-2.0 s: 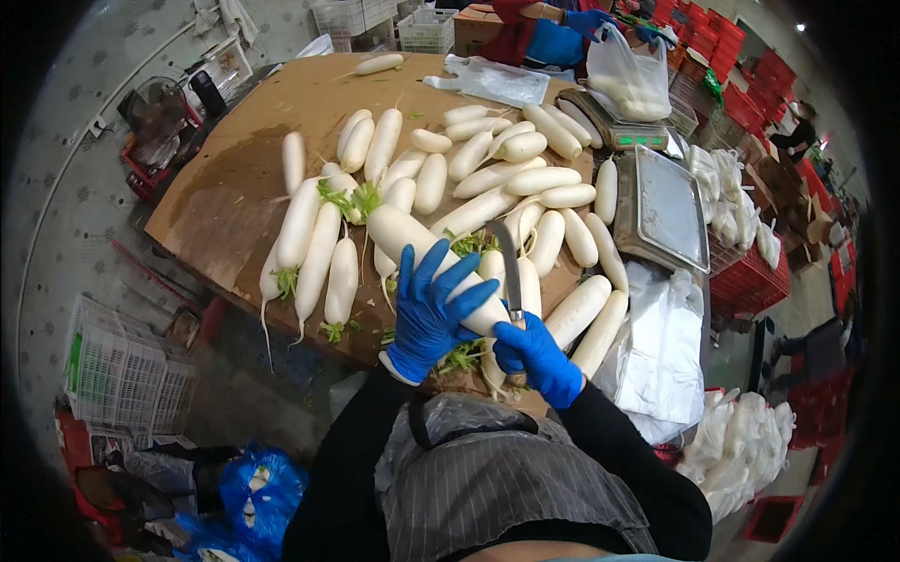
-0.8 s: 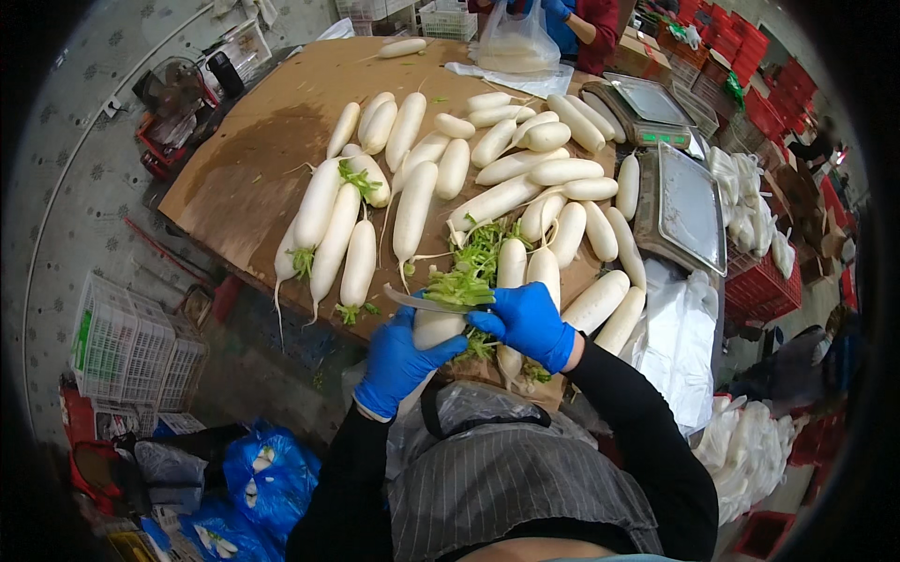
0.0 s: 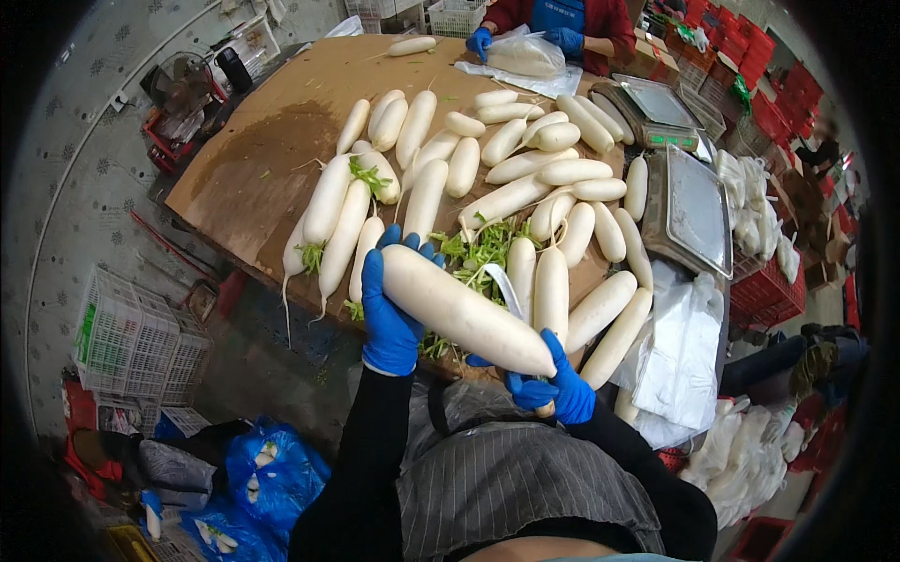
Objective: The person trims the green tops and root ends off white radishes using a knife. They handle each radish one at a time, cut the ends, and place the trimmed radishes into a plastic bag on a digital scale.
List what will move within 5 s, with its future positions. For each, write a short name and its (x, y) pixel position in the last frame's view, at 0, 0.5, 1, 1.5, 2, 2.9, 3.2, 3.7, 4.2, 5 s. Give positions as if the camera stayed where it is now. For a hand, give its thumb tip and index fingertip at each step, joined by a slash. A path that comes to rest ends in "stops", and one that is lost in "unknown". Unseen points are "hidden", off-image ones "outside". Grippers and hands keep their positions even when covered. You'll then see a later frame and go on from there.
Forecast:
curved knife: (509, 298) (541, 303) (621, 133) (516, 294) (485, 247) (524, 274) (519, 285) (516, 279) (583, 256) (549, 233)
white radish: (464, 312) (482, 301) (546, 213) (595, 140) stops
white radish: (326, 200) (326, 200) (326, 200) (327, 194) (452, 292) (467, 265) (458, 321) (430, 319) (542, 239) (606, 165)
left hand: (369, 256)/(399, 233) (391, 236)/(407, 224) (366, 266)/(374, 257) (346, 209)/(320, 192) (454, 314)/(449, 276) (429, 258)/(413, 224) (468, 303)/(462, 273) (445, 306)/(423, 271) (443, 254)/(449, 234) (388, 272)/(354, 249)
right hand: (538, 340)/(500, 368) (554, 344)/(512, 360) (576, 145)/(574, 137) (507, 329)/(493, 323) (508, 273)/(520, 274) (490, 334)/(487, 299) (522, 312)/(514, 304) (528, 300)/(529, 308) (570, 289)/(552, 292) (534, 265)/(522, 255)

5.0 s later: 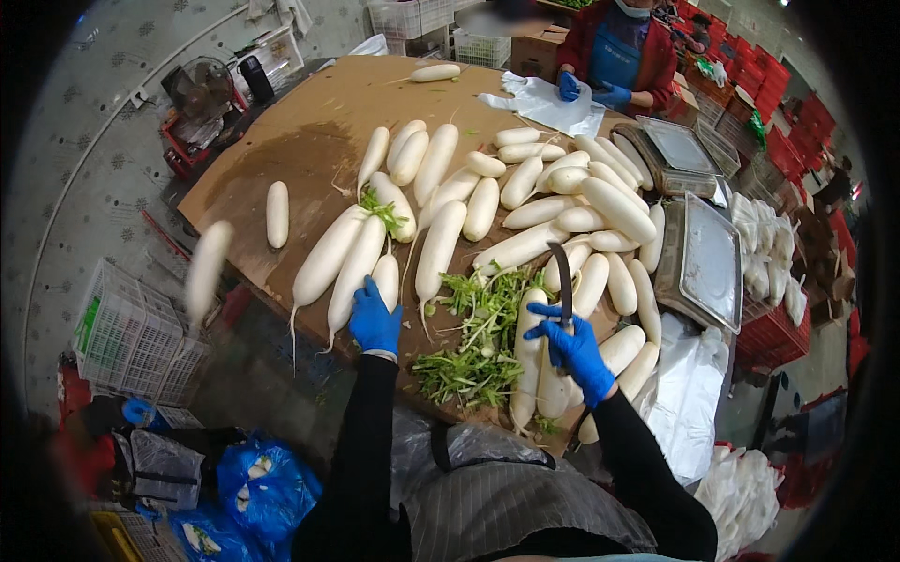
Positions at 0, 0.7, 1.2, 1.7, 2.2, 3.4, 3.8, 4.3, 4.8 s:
curved knife: (564, 288) (539, 298) (524, 357) (494, 347) (516, 377) (520, 221) (582, 295) (494, 334) (525, 348)
white radish: (385, 285) (481, 352) (458, 377) (461, 391) (472, 361) (544, 154) stops
white radish: (356, 270) (356, 270) (356, 270) (356, 270) (356, 270) (363, 263) (387, 302) (448, 389) (435, 378)
left hand: (399, 308)/(366, 282) (461, 356)/(491, 318) (447, 336)/(465, 327) (487, 395)/(472, 349) (447, 335)/(450, 314) (371, 294)/(340, 270) (376, 311)/(403, 301) (457, 400)/(458, 348) (453, 381)/(440, 337)
right hand: (547, 320)/(535, 307) (544, 333)/(515, 324) (516, 398)/(505, 379) (505, 364)/(515, 352) (490, 433)/(504, 381) (498, 255)/(487, 244) (562, 326)/(553, 329) (517, 358)/(528, 345) (537, 381)/(536, 379)

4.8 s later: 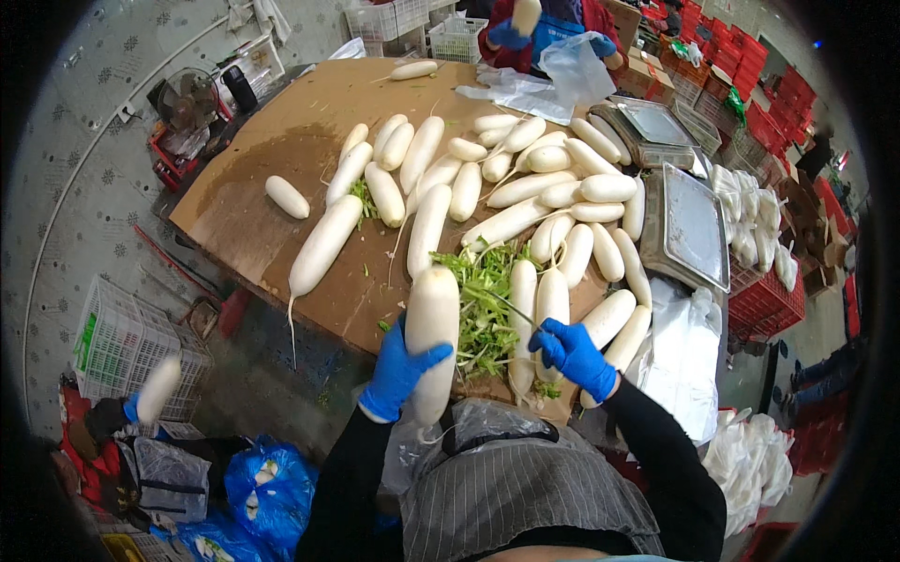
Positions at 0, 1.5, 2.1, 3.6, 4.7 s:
curved knife: (517, 313) hidden (507, 342) (551, 254) (522, 222)
white radish: (432, 344) (404, 295) (443, 325) (558, 152) (558, 152)
white radish: (427, 229) (427, 229) (427, 229) (442, 217) (506, 130)
left hand: (449, 346)/(434, 307) (388, 290)/(411, 277) (383, 287)/(404, 259) (431, 224)/(459, 224) (333, 267)/(302, 243)
right hand: (532, 344)/(532, 344) (493, 323)/(488, 322) (521, 388)/(500, 388) (529, 289)/(521, 276) (498, 257)/(489, 248)

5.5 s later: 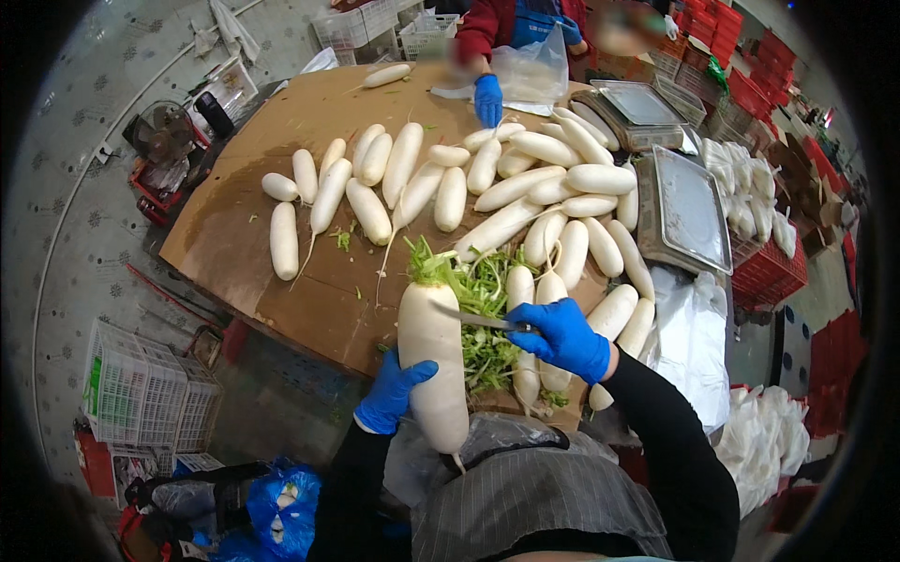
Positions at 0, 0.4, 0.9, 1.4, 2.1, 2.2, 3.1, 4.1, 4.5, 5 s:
curved knife: (482, 320) (463, 303) (467, 380) (525, 333) (489, 375) (486, 367) (582, 293) (588, 276) (592, 293) (597, 311)
large white radish: (433, 365) (444, 382) (401, 335) (431, 358) (362, 320) (369, 321) (415, 293) (535, 253) (579, 136) (564, 129)
left hand: (429, 365)/(431, 333) (451, 388)/(437, 339) (339, 331)/(374, 295) (288, 326)/(302, 284) (321, 343)/(342, 304) (326, 341)/(348, 306) (355, 303)/(409, 263) (430, 260)/(449, 246) (404, 321)/(412, 309) (538, 329)/(535, 310)
right hand: (509, 337)/(510, 323) (490, 318)/(505, 307) (480, 421)/(469, 350) (532, 389)/(517, 386) (504, 388)/(487, 380) (490, 392)/(478, 380) (544, 360)/(536, 321) (592, 322)/(568, 330) (568, 158)/(581, 147) (561, 368)/(580, 335)

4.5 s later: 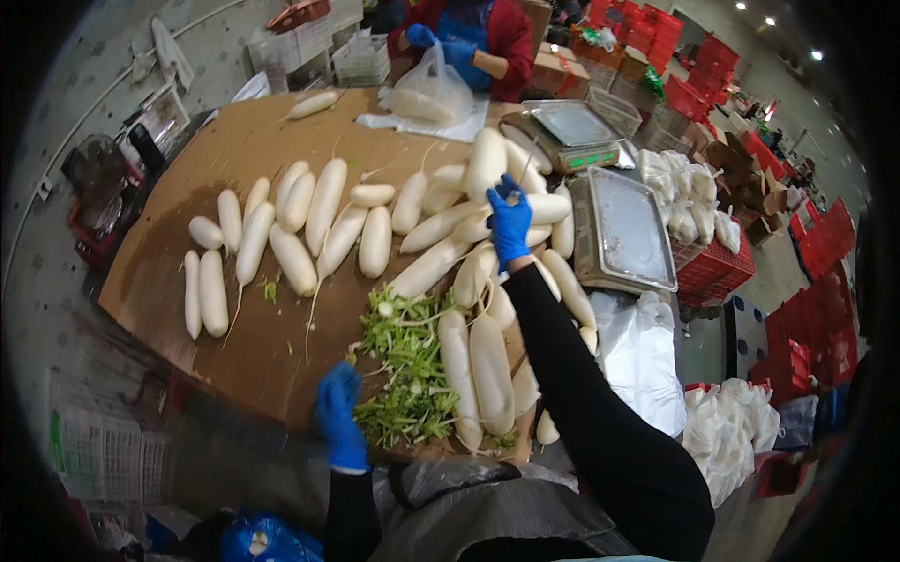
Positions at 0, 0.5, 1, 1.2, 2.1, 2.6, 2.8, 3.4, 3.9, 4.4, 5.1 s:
curved knife: (514, 329) (522, 346) (529, 362) (512, 382) (438, 357) (459, 390) (410, 391) (421, 400) (449, 363) (421, 219) (473, 400)
white radish: (491, 372) (481, 373) (489, 374) (445, 411) (381, 390) (399, 424) (398, 441) (366, 419) (407, 371) (384, 174) (384, 174)
white radish: hidden hidden hidden hidden (339, 322) (339, 322) (339, 322) (339, 322) (339, 322) (346, 316) (408, 337)
left hand: (328, 383)/(335, 368) (463, 373)/(459, 353) (427, 387)/(432, 369) (421, 385)/(439, 369) (405, 408)/(426, 377) (389, 388)/(392, 369) (419, 422)/(392, 384) (319, 400)/(338, 376) (310, 357)/(313, 339) (352, 301)/(329, 299) (388, 336)/(404, 321)
right hand: (475, 192)/(490, 178) (495, 405)/(509, 369) (505, 412)/(505, 367) (498, 434)/(489, 386) (445, 412)/(433, 393) (458, 434)/(444, 408) (443, 414)/(444, 395) (437, 444)/(430, 433) (463, 388)/(440, 410) (406, 254)/(404, 236) (447, 426)/(461, 360)

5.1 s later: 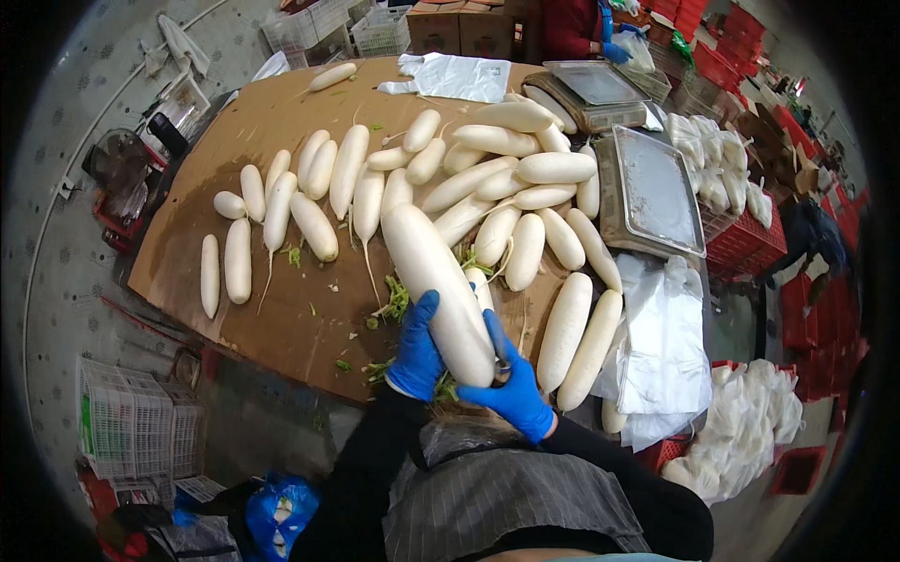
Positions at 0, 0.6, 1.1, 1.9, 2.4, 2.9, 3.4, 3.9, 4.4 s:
curved knife: (499, 362) (518, 315) (486, 361) (503, 245) (499, 212) (494, 184) (490, 160) (483, 367) (535, 349)
white radish: (437, 292) (438, 310) (376, 311) (436, 232) (454, 123) stops
white radish: (481, 302) (481, 302) (481, 302) (481, 302) (481, 302) (481, 302) (481, 302) (481, 336) (481, 349)
left hand: (417, 291)/(435, 277) (387, 314)/(420, 280) (355, 318)/(375, 292) (425, 306)/(411, 283) (444, 322)/(421, 289) (452, 320)/(442, 296) (436, 354)/(439, 337) (432, 318)/(429, 297) (469, 362)/(439, 319)
right hand: (470, 388)/(491, 319) (529, 362)/(506, 373) (491, 390)/(478, 384) (487, 295)/(478, 284) (443, 298)/(447, 265) (554, 269)/(557, 250) (501, 203)/(507, 173) (479, 401)/(508, 347) (498, 402)/(512, 348)

